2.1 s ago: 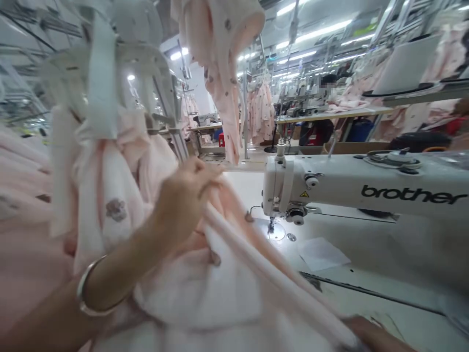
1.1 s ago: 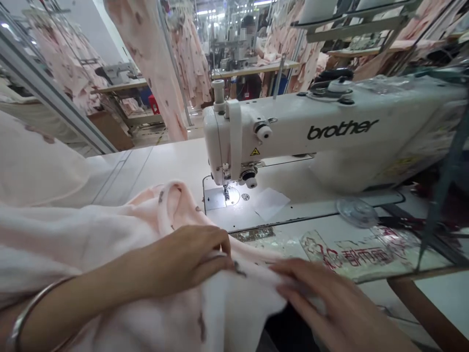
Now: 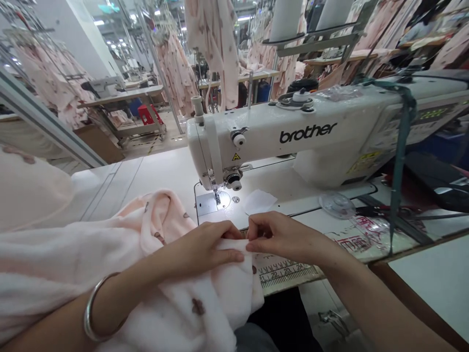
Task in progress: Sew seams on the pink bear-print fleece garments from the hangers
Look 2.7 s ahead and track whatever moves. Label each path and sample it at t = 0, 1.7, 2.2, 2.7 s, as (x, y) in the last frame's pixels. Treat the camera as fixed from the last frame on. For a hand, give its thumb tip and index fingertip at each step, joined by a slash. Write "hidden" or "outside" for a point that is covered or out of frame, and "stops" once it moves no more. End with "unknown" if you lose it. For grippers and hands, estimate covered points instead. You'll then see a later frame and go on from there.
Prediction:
pink bear-print fleece garment: (147, 269) (151, 248) (146, 252) (143, 248)
left hand: (242, 253)/(241, 243) (214, 200)/(214, 200) (212, 197)/(198, 199) (211, 197)/(204, 200)

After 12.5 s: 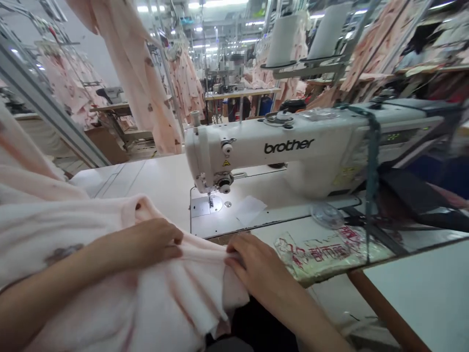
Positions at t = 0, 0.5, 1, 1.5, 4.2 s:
pink bear-print fleece garment: (132, 274) (158, 231) (154, 226) (113, 246) (126, 239)
left hand: (179, 248)/(172, 255) (207, 255)/(211, 252) unknown
right hand: (232, 259)/(229, 258) (223, 260)/(225, 256) (212, 258)/(219, 247) (216, 246)/(220, 241) (226, 199)/(221, 201)

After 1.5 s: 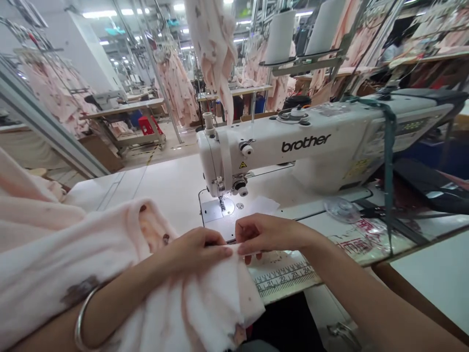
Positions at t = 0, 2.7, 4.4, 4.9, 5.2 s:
pink bear-print fleece garment: (132, 264) (141, 253) (168, 234) (183, 229) (142, 225)
left hand: (232, 248)/(218, 261) (217, 203)/(212, 210) unknown
right hand: (241, 254)/(243, 247) (239, 201)/(235, 205) (224, 231)/(221, 224) (219, 236)/(223, 237) (186, 260)/(186, 239)

